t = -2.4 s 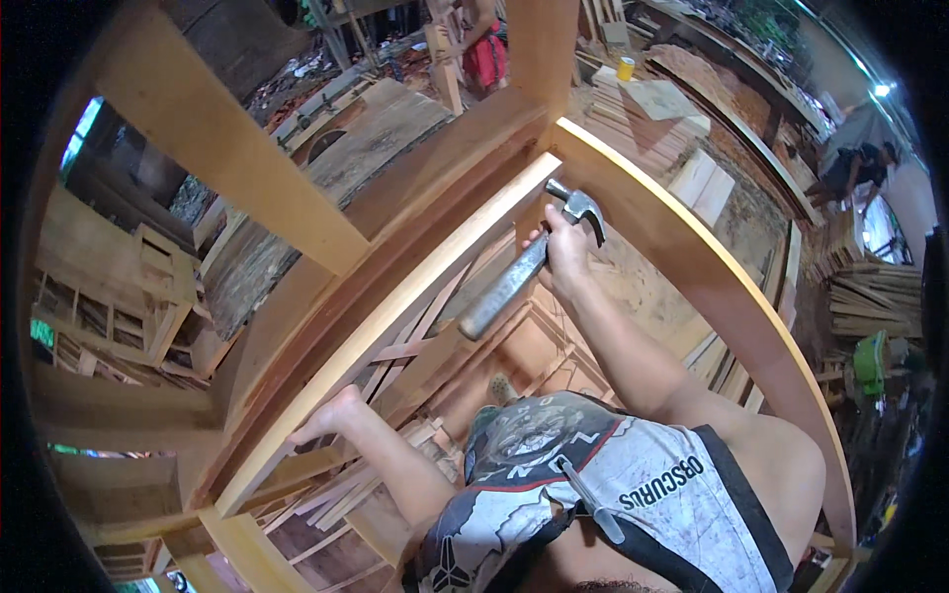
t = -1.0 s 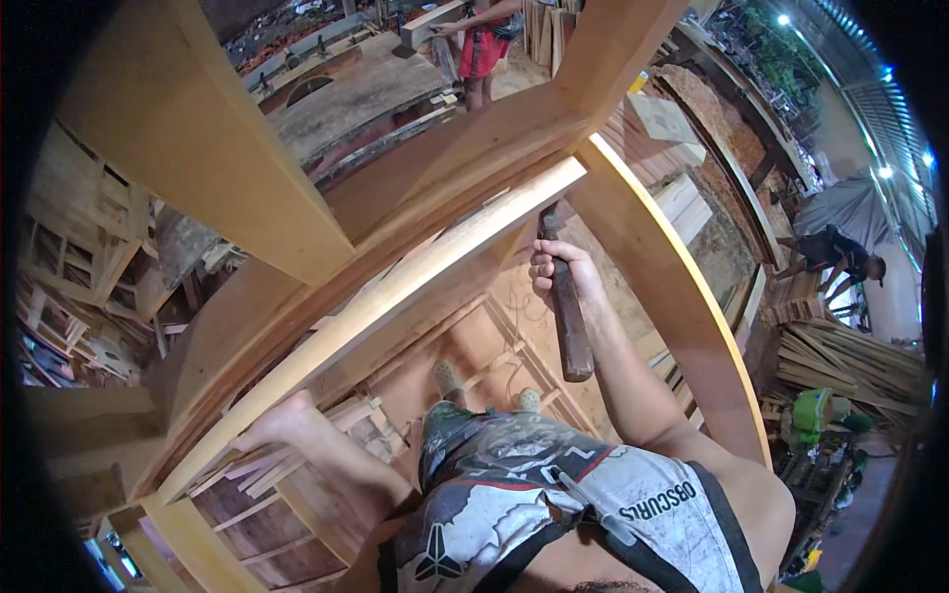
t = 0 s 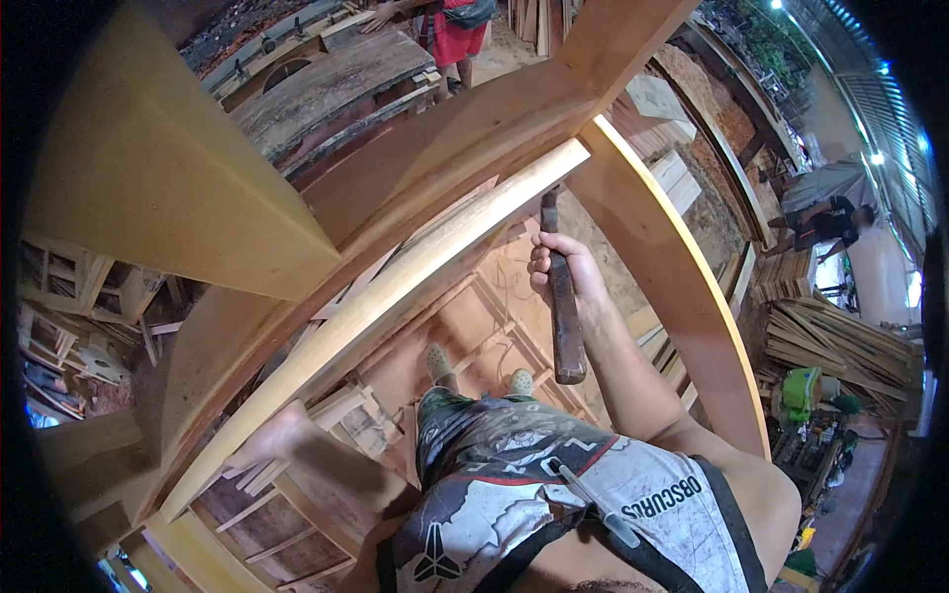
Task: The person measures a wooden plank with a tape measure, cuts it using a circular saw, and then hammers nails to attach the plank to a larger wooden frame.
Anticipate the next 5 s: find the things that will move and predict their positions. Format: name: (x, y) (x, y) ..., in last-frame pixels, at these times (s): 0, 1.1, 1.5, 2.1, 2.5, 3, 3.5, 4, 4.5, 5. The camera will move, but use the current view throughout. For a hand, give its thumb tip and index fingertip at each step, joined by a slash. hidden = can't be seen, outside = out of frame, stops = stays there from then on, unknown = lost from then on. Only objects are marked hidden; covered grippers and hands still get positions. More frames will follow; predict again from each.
claw hammer: (562, 285) (501, 273) (488, 261) (551, 301) (570, 295) (536, 300) (531, 268) (524, 259) (521, 271) (521, 271)
long pale wooden plank: (371, 304) (344, 305) (352, 287) (372, 284) (407, 275) (393, 302) (339, 322) (296, 366) stops
left hand: (208, 450)/(210, 398) (209, 440)/(199, 376) (332, 325)/(327, 295) (410, 281)/(385, 258) (451, 270)/(423, 250) (451, 283)/(427, 263) (416, 286)/(387, 269) (192, 449)/(186, 431) stops
right hand: (546, 232)/(545, 238) (526, 221)/(521, 231) (520, 207)/(507, 221) (560, 236)/(555, 246) (572, 236)/(565, 249) (522, 229)/(503, 252) (481, 207)/(474, 240) (481, 201)/(465, 228) stops

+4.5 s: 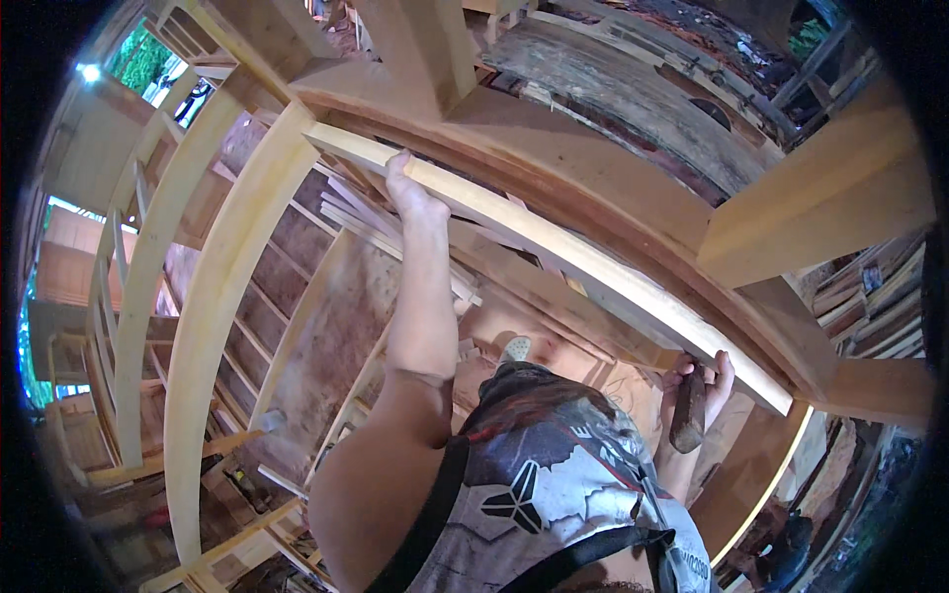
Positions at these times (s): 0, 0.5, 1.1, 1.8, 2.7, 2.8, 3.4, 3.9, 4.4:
claw hammer: (690, 400) (690, 400) (679, 421) (689, 454) (701, 431) (683, 441) (680, 438) (684, 436) (721, 523)
long pale wooden plank: (560, 242) (559, 239) (614, 279) (625, 294) (672, 302) (680, 302) (671, 307) (669, 305) (676, 317)
left hand: (399, 145)/(411, 134) (400, 139)/(410, 127) (470, 167)/(493, 153) (490, 180)/(506, 165) (694, 320)/(707, 316) (696, 321)/(712, 316) (694, 331)/(713, 321) (693, 327)/(710, 317) (689, 330)/(708, 314)
right hand: (728, 348)/(705, 340) (729, 346)/(705, 339) (712, 395)/(715, 386) (731, 451)/(720, 443) (738, 428)/(730, 424) (720, 424)/(713, 426) (718, 411)/(711, 420) (725, 406)/(718, 412) (720, 534)/(721, 503)

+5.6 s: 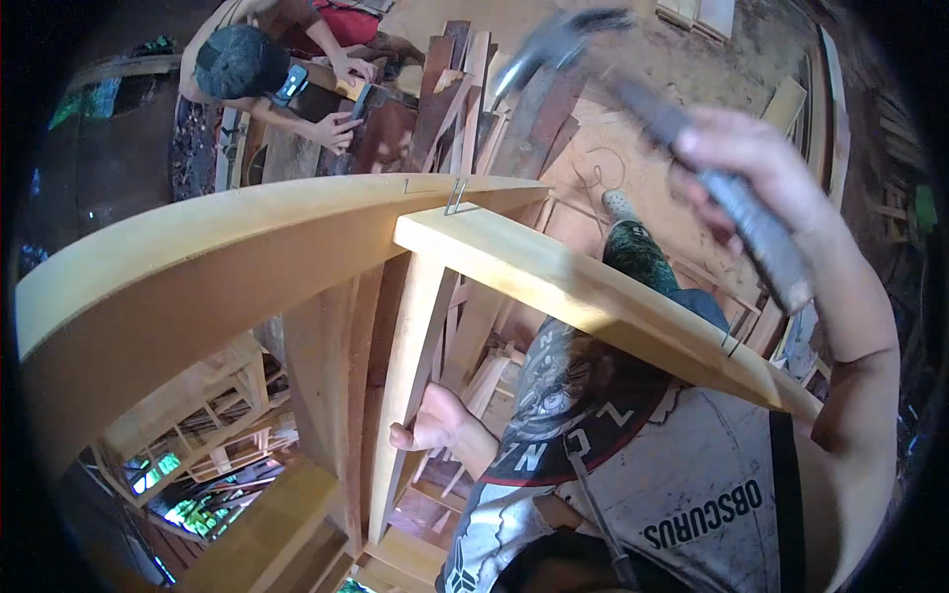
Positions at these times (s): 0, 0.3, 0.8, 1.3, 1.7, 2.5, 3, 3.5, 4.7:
claw hammer: (685, 148) (658, 165) (714, 50) (570, 53) (578, 100) (621, 112) (712, 68) (717, 61) (539, 132)
right hand: (679, 130)/(674, 151) (651, 138)/(643, 154) (723, 85)/(671, 35) (606, 123)/(507, 77) (619, 129)/(525, 56) (650, 142)/(593, 61) (698, 58)/(631, 10) (682, 64)/(668, 72) (654, 191)/(545, 83)

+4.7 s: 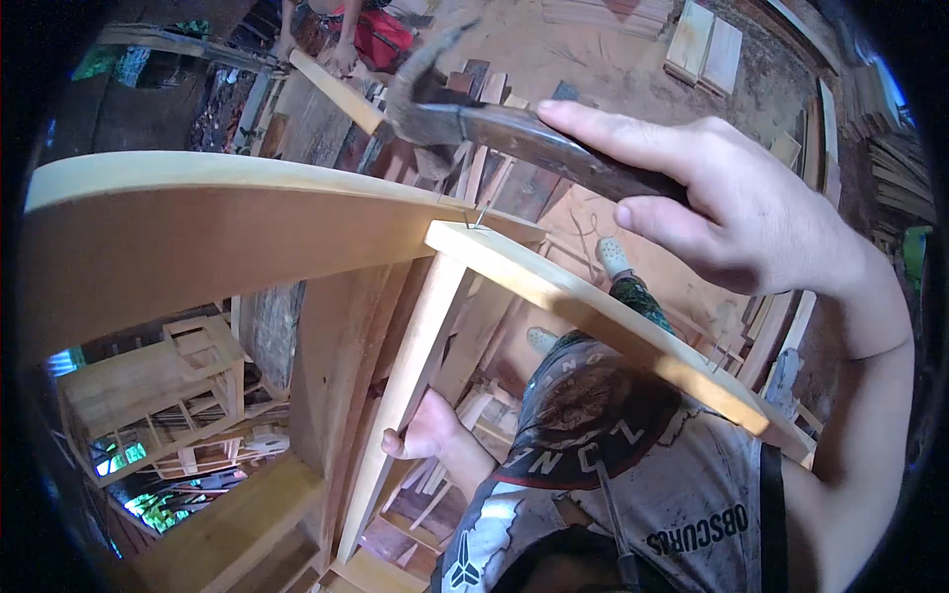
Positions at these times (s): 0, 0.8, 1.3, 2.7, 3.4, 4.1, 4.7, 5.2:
claw hammer: (571, 156) (586, 181) (615, 196) (655, 231) (647, 165) (651, 195) (745, 138) (731, 162)
long pale wooden plank: (403, 385) (407, 378) (404, 385) (399, 404) (402, 385) stops
left hand: (389, 433)/(358, 382) (389, 431)/(364, 378) (385, 429)/(363, 381) (406, 400)/(395, 353) (388, 433)/(362, 390) (384, 432)/(356, 389) (390, 437)/(364, 395) (388, 437)/(361, 408)
right hand: (655, 206)/(579, 119) (651, 202)/(571, 127) (669, 235)/(609, 169) (644, 256)/(634, 197) (665, 202)/(655, 206) (670, 201)/(656, 213) (727, 109)/(702, 126) (698, 155)/(684, 176)

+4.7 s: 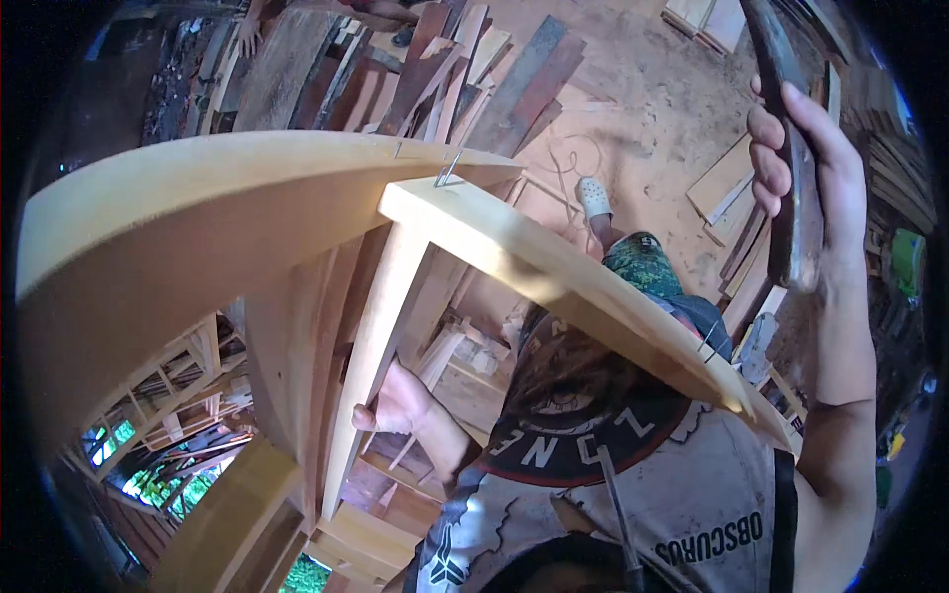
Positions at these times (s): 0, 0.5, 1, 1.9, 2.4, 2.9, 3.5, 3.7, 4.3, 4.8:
claw hammer: (786, 126) (768, 151) (630, 199) (611, 221) (632, 179) (653, 122) (680, 99) (691, 120) (629, 150) (708, 102)
long pale wooden plank: (371, 348) (370, 349) (368, 356) (362, 369) (362, 362) (371, 348) (371, 349) (376, 334) (353, 335) (347, 357)
left hand: (358, 410)/(329, 363) (356, 409)/(327, 377) (358, 409)/(330, 372) (356, 408)/(330, 356) (353, 406)/(326, 347) (333, 417)/(322, 377) (333, 447)/(319, 418) (330, 444)/(317, 415) (287, 495)/(291, 473) (292, 501)/(306, 480)
right hand: (772, 88)/(734, 97) (731, 134)/(706, 152) (690, 213)/(665, 207) (673, 227)/(655, 223) (653, 225)/(640, 224) (687, 180)/(634, 130) (680, 95)/(646, 82) (681, 105)/(647, 94) (641, 158)/(626, 156) (672, 72)/(667, 97)

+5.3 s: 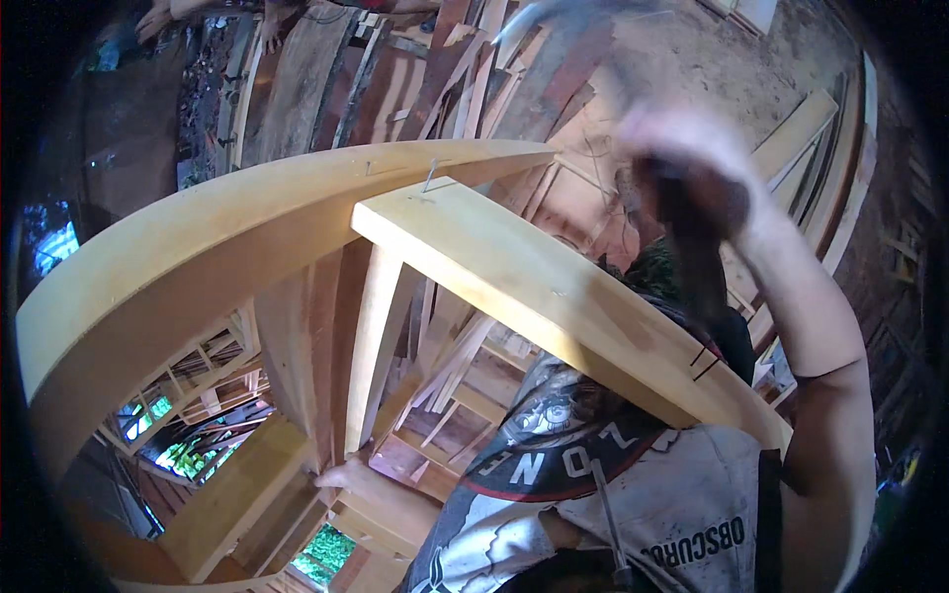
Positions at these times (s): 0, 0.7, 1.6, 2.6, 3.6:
claw hammer: (664, 156) (704, 129) (703, 116) (622, 193) (603, 175)
right hand: (646, 129)/(632, 144) (670, 97)/(649, 108) (670, 73)/(638, 86) (644, 173)/(630, 169) (616, 185)/(617, 207)

